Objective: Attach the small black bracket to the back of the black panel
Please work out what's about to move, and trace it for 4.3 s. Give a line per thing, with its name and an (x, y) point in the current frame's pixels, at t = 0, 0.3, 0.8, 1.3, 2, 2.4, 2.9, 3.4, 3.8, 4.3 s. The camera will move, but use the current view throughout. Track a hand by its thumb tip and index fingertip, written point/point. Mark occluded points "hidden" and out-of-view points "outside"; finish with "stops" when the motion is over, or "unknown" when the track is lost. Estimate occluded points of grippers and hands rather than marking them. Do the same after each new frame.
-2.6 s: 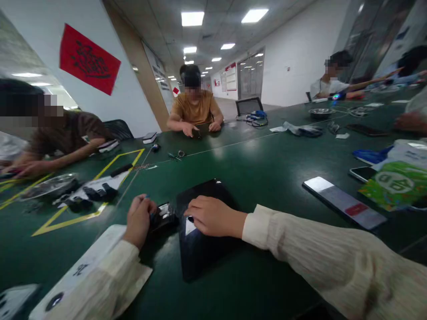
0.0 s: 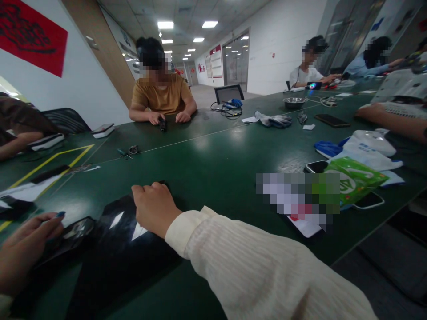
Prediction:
small black bracket: (69, 241) (69, 241) (69, 241) (69, 241) (69, 241) (69, 241) (69, 241) (54, 259) outside (124, 218)
right hand: (139, 203)/(137, 198) (141, 205)/(139, 204) (139, 207)/(137, 206) (137, 206)/(131, 207) (130, 214)/(120, 215) (163, 185)/(159, 178) (126, 217)/(111, 206) (37, 302)/(7, 298) outside (104, 231)/(109, 211)

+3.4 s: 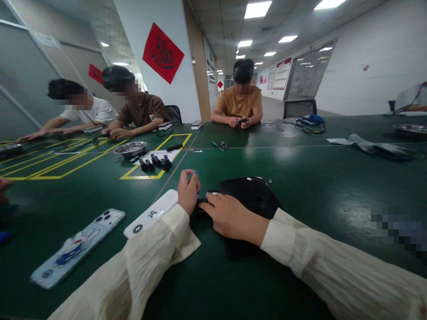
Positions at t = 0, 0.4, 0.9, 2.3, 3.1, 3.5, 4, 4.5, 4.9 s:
glossy black panel: (252, 208) (252, 208) (252, 208) (252, 208) (252, 208) (252, 208) (252, 208) (258, 216) (249, 204)
small black bracket: (209, 197) (206, 244) (266, 189) (267, 182) (267, 182) (267, 182) (267, 188) (266, 193) (268, 194)
left hand: (198, 174)/(195, 175) (200, 175)/(197, 177) (202, 177)/(199, 178) (206, 178)/(203, 180) (225, 194)/(229, 213) (225, 198)/(220, 210) (216, 184)/(215, 193) (199, 178)/(202, 181) (220, 182)/(220, 194)
right hand: (214, 217)/(201, 207) (219, 257)/(197, 245) (264, 191)/(255, 180) (266, 175)/(275, 183) (220, 200)/(229, 200) (218, 199)/(228, 199) (236, 174)/(251, 168) (255, 177)/(254, 183) (269, 176)/(264, 182)

